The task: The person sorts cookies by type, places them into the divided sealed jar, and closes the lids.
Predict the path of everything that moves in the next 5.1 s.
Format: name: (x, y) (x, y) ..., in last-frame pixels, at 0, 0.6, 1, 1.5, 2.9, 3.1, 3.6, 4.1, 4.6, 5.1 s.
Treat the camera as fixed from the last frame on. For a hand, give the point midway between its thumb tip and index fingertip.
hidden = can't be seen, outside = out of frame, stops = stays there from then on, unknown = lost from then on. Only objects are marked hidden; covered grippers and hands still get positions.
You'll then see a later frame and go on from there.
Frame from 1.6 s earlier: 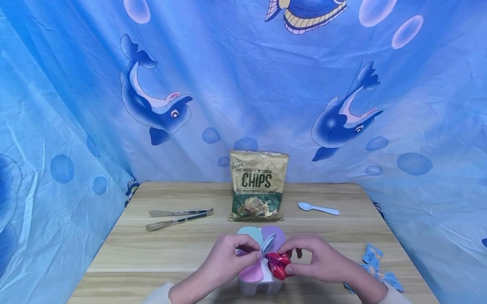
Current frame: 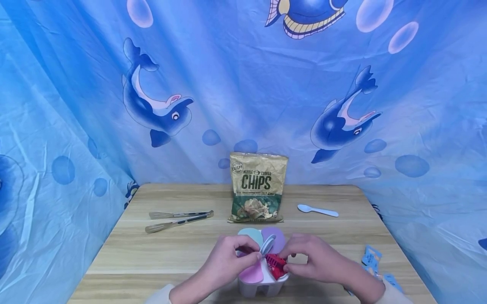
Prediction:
left hand: (257, 258) (257, 259) (257, 258) (257, 258) (258, 257) (257, 258) (258, 258) (259, 259) (256, 255) (238, 243)
right hand: (276, 269) (278, 269) (275, 270) (276, 274) (272, 269) (272, 268) (278, 247) (272, 238) (274, 242) (284, 257)

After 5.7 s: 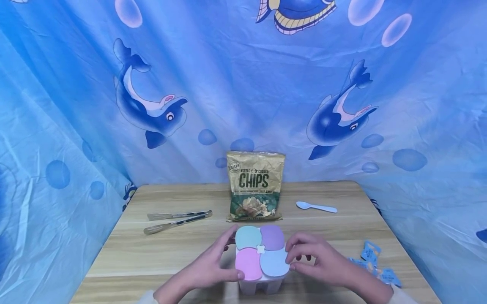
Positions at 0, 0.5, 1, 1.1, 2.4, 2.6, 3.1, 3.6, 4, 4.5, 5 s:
divided jar with four pastel flip lids: (261, 261) (261, 262) (260, 262) (260, 262) (261, 260) (261, 261) (260, 258) (258, 248) (256, 241) stops
left hand: (237, 249) (237, 251) (236, 250) (237, 251) (233, 279) (235, 283) (235, 277) (228, 254) (224, 229) (225, 221) (229, 220)
right hand: (286, 268) (280, 266) (277, 249) (277, 250) (279, 240) (278, 241) (279, 242) (282, 244) (283, 249) (280, 260) (282, 260)

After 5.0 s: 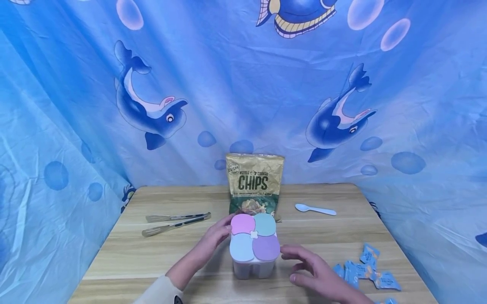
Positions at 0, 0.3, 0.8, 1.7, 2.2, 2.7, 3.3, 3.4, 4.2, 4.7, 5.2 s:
left hand: (228, 222) (227, 226) (231, 237) (232, 238) (233, 238) (232, 237) (233, 238) (233, 238) (231, 231) (243, 233) (249, 240)
right hand: (281, 263) (280, 254) (271, 254) (268, 254) (270, 251) (270, 251) (266, 230) (264, 227) (260, 223) stops

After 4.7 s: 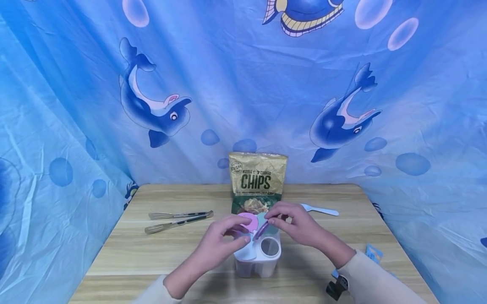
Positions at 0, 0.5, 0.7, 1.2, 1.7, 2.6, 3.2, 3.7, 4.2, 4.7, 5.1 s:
left hand: (247, 232) (252, 239) stops
right hand: (263, 223) (263, 223) (263, 223) (266, 223) (304, 222) (361, 239) (368, 245) (369, 251) (368, 252) (368, 253) (367, 245)

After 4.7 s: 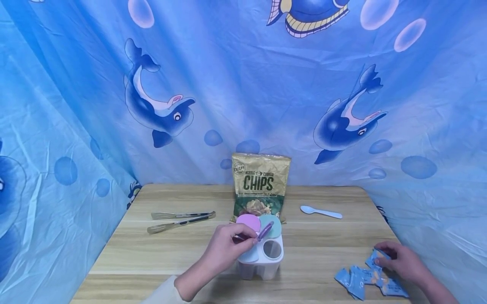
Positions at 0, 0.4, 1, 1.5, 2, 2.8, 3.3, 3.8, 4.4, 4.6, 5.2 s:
blue cookie packet: (377, 259) (374, 255) (342, 231) (307, 223) (283, 232) (270, 248) (270, 249) (269, 250) hidden hidden hidden
right hand: (373, 257) (371, 249) (344, 226) (312, 219) (288, 227) (270, 242) (266, 247) (265, 253) (272, 247) (285, 243) (339, 251)

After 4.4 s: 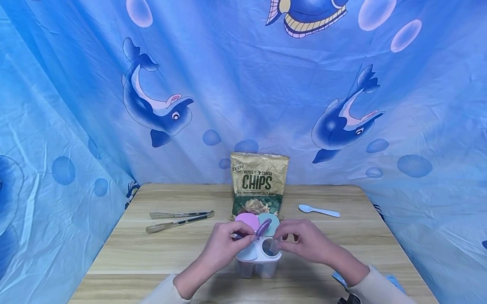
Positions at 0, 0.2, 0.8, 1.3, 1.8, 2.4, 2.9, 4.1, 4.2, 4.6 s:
blue cookie packet: (389, 284) (389, 284) (389, 284) (389, 284) (389, 284) (384, 281) (384, 281) (307, 227) (298, 229) (275, 240)
right hand: (271, 246) (284, 241) (337, 249) (369, 264) (382, 274) (378, 279) (379, 282) (305, 228) (297, 229) (276, 238)

